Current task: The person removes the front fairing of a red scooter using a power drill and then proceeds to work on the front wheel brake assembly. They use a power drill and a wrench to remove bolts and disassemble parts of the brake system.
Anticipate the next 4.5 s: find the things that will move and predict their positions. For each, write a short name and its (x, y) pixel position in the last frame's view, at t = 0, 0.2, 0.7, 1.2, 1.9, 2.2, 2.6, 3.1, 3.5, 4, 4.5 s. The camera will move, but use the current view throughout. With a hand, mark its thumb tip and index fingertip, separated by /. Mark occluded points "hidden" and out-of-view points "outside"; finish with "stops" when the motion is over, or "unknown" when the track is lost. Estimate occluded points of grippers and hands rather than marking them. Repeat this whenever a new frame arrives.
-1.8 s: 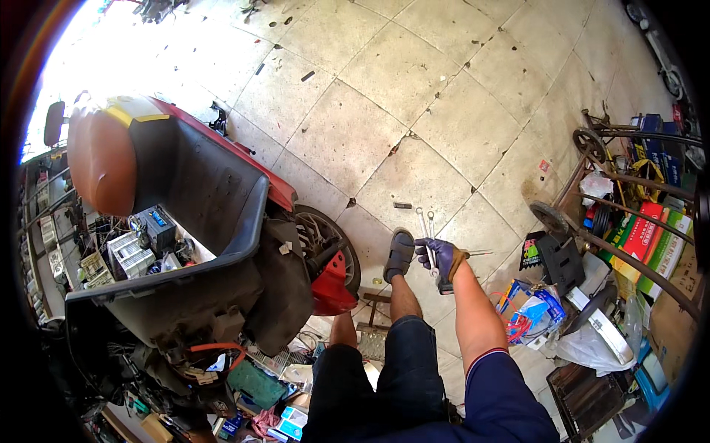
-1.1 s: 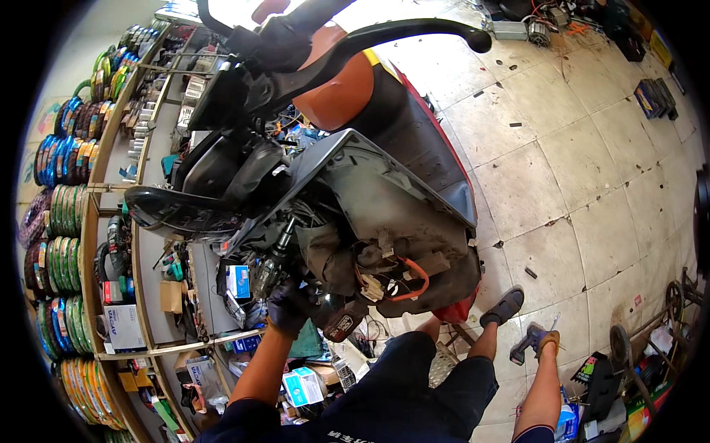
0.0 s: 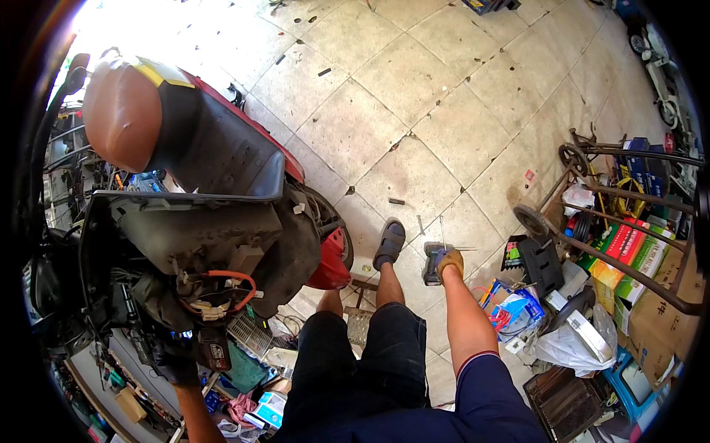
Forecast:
silver combination wrench: (442, 233) (434, 233) (334, 214) (144, 267) (141, 267) (138, 274) (141, 274) (137, 269) (137, 267) (137, 263) (148, 263)
left hand: (157, 343)/(158, 321) (161, 352)/(161, 331) (162, 341)/(167, 325) (165, 348)/(167, 326) (168, 354)/(168, 336) (167, 350)/(165, 328) (165, 354)/(161, 327) (163, 351)/(162, 328) (166, 352)/(166, 332) (163, 348)/(163, 329) (168, 350)/(165, 328)
right hand: (437, 249)/(436, 254) (434, 245)/(430, 249) (357, 244)/(345, 225) (190, 303)/(188, 295) (182, 299)/(178, 291) (172, 301)/(174, 298) (178, 303)/(178, 297) (177, 301)/(177, 295) (178, 295)/(176, 289) (173, 281)/(175, 275) (173, 273)/(178, 264)

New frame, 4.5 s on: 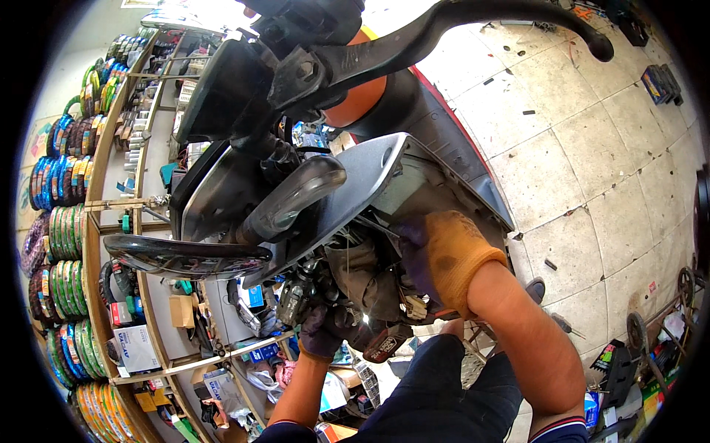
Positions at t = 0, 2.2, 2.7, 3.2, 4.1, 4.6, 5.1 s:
black cordless impact wrench: (317, 313) hidden (346, 287) (335, 341) (574, 364) (545, 363) hidden
silver combination wrench: (379, 227) (557, 289) hidden hidden hidden hidden hidden
right hand: (413, 253)/(417, 245) (551, 299)/(555, 294) (562, 308)/(563, 308) (579, 337)/(576, 342) (575, 383)/(592, 382) (575, 329)/(587, 323) (582, 293)/(591, 291)

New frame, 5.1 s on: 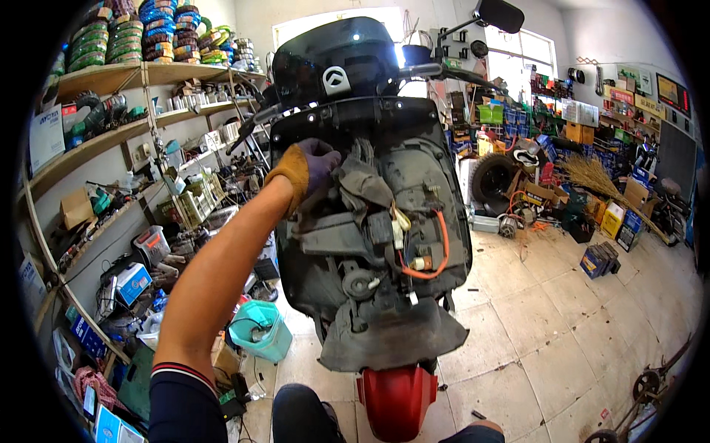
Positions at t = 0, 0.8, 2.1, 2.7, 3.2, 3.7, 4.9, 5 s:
left hand: (339, 155)/(333, 155) (361, 170)/(355, 161) (361, 155)/(356, 156) (365, 152)/(355, 164) stops
right hand: (523, 430)/(532, 429) (399, 154)/(403, 145) (395, 164)/(390, 156) (364, 147)/(371, 149) (381, 155)/(380, 153) (390, 100)/(396, 109) (390, 87)/(401, 42) (384, 87)/(397, 43)

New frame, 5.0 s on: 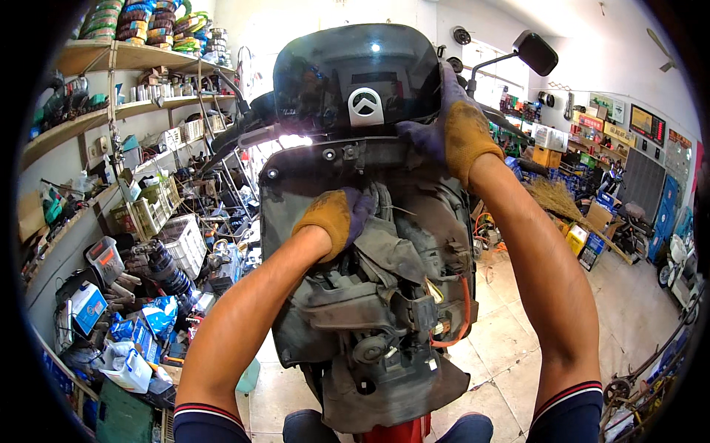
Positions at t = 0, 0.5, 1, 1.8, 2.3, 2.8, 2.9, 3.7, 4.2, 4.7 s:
steel bolt: hidden hidden hidden (371, 224) (523, 411) hidden hidden hidden hidden hidden
scooter handlebar assembly with dark windscreen: (363, 100) (365, 100) (356, 100) (363, 104) (363, 104) (363, 104) (363, 104) (363, 104) (363, 104) (350, 108)
left hand: (370, 198)/(355, 205) (369, 199)/(354, 207) (364, 203)/(354, 205) (359, 224)/(367, 231) (522, 425)/(510, 413) outside outside (316, 400)/(321, 377) (190, 246)/(198, 223) (196, 149)/(225, 171)
right hand: (414, 124)/(440, 73) (411, 122)/(449, 67) (406, 125)/(447, 70) (437, 169)/(451, 116) (531, 418)/(535, 404) outside outside (535, 376)/(536, 369) (551, 270)/(536, 251) (503, 137)/(482, 145)

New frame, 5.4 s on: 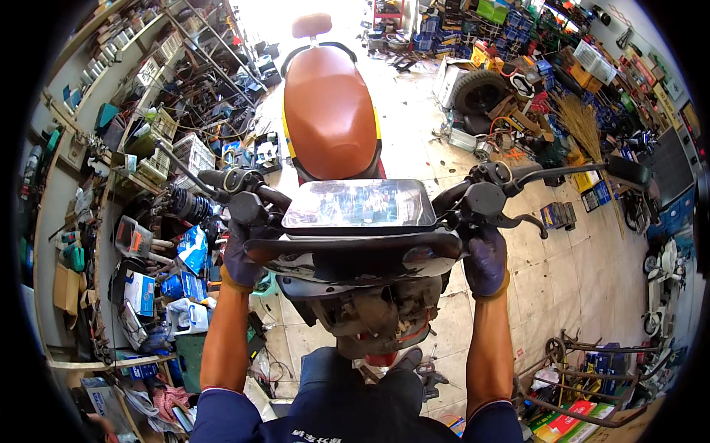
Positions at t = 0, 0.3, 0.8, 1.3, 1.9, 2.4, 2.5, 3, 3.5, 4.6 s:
scooter handlebar assembly with dark windscreen: (357, 230) (357, 228) (351, 189) (365, 160) (358, 152) (353, 153) (352, 151) (344, 158) stops
left hand: (232, 222)/(256, 209) (242, 222)/(253, 206) (233, 191)/(248, 177) (257, 161)/(283, 171) (258, 178)/(280, 193) (258, 188)/(277, 201) (259, 189)/(278, 201) (226, 229)/(249, 230) (338, 345)/(332, 325) (370, 262)/(358, 253)
right hand: (473, 240)/(464, 211) (480, 235)/(465, 200) (475, 193)/(459, 183) (472, 177)/(453, 172) (451, 160)/(430, 171) (447, 281)/(451, 267) (390, 302)/(408, 279) (393, 278)/(408, 259) (394, 274)/(408, 248) (402, 275)/(408, 245)

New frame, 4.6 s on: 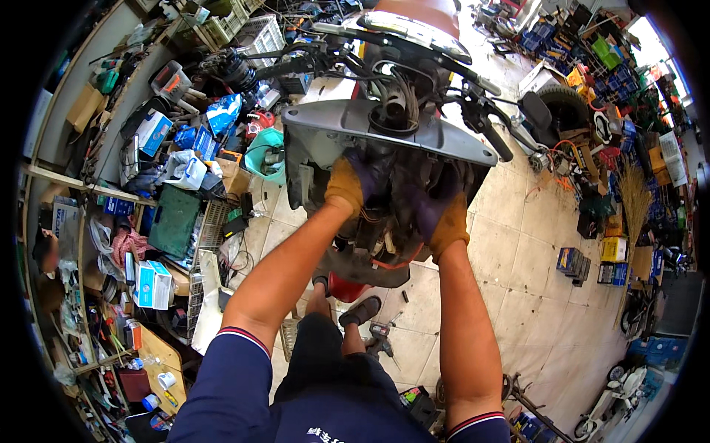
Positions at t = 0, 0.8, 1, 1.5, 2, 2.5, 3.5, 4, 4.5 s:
round metal steering collar: hidden (377, 177) (377, 177) hidden hidden hidden (349, 230) (440, 316) (407, 294)
left hand: (385, 160)/(378, 148) (374, 145)/(368, 141) (371, 146)/(365, 152) (383, 169)/(379, 157) (393, 160)/(389, 156) (387, 159)/(392, 143) (361, 250)/(350, 224) (402, 290)/(398, 245) (413, 260)/(422, 215)
right hand: (412, 182)/(434, 157) (412, 188)/(433, 156) (411, 187)/(433, 157) (410, 189)/(432, 160) (416, 187)/(435, 159) (414, 189)/(434, 164) (404, 204)/(436, 176) (442, 311)/(442, 296) (416, 290)/(417, 280)

